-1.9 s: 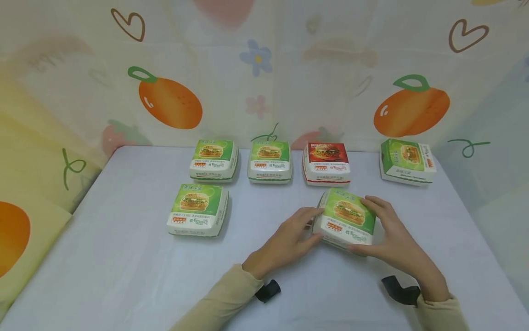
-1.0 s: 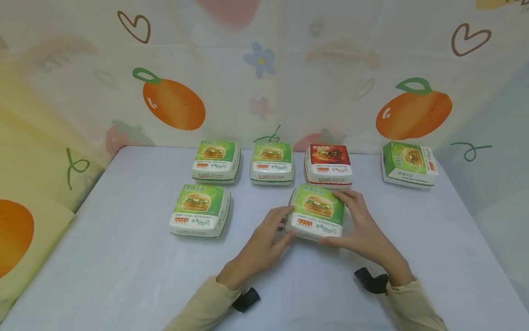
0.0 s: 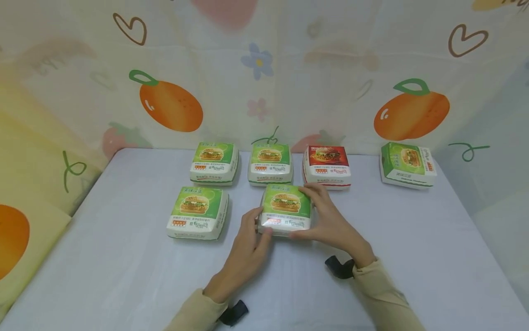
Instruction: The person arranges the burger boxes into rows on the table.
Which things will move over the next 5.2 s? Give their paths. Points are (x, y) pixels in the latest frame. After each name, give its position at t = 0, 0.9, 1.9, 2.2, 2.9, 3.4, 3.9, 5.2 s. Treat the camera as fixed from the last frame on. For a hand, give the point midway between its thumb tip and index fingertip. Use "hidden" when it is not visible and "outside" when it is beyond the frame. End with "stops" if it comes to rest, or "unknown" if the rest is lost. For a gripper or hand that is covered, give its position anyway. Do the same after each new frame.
green and white burger box: (285, 211) (277, 213) (269, 214) stops
left hand: (262, 218) (252, 221) (246, 218) stops

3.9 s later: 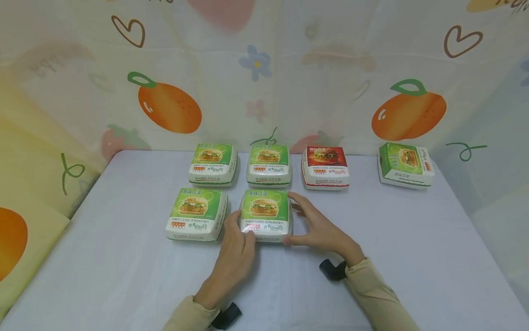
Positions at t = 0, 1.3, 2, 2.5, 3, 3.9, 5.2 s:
left hand: (241, 220) (238, 216) (238, 216) (237, 215) (241, 212) (288, 200) (345, 194)

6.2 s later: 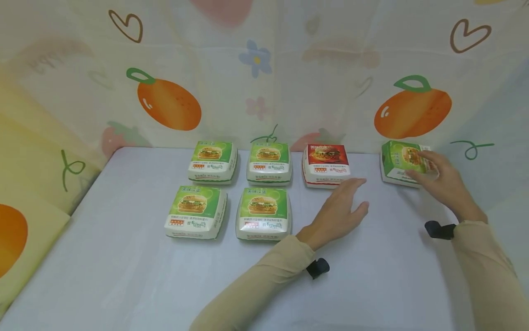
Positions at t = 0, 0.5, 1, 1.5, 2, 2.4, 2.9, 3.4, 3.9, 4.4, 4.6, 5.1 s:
green and white burger box: (408, 163) (407, 163) (403, 170) (396, 183) (392, 192) (389, 197) (386, 201) (387, 200) (381, 208) (373, 214) (369, 216) (363, 218)
left hand: (361, 191) (368, 188) (367, 189) (369, 194) (368, 197) (364, 200) (361, 200) (360, 200) (353, 203) (345, 208) (342, 210) (336, 213)
right hand: (406, 161) (409, 160) (405, 169) (397, 183) (392, 196) (391, 202) (397, 197) (394, 188) (394, 197) (385, 205) (381, 207) (373, 210)

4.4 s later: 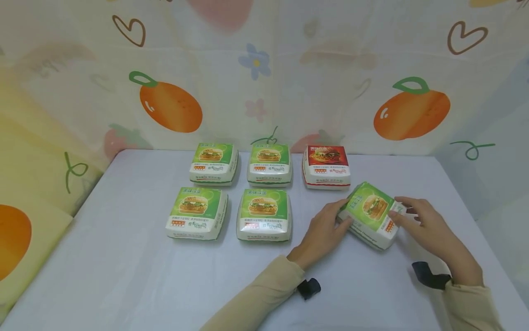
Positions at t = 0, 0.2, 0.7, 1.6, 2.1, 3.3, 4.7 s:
green and white burger box: (372, 214) (368, 216) (362, 218) (355, 217) (346, 216) (336, 215) (337, 215)
left hand: (345, 209) (342, 211) (336, 213) (324, 206) (315, 202) (309, 199) (311, 199)
right hand: (385, 206) (381, 208) (373, 211) (367, 215) (360, 217) (346, 214) (347, 214)

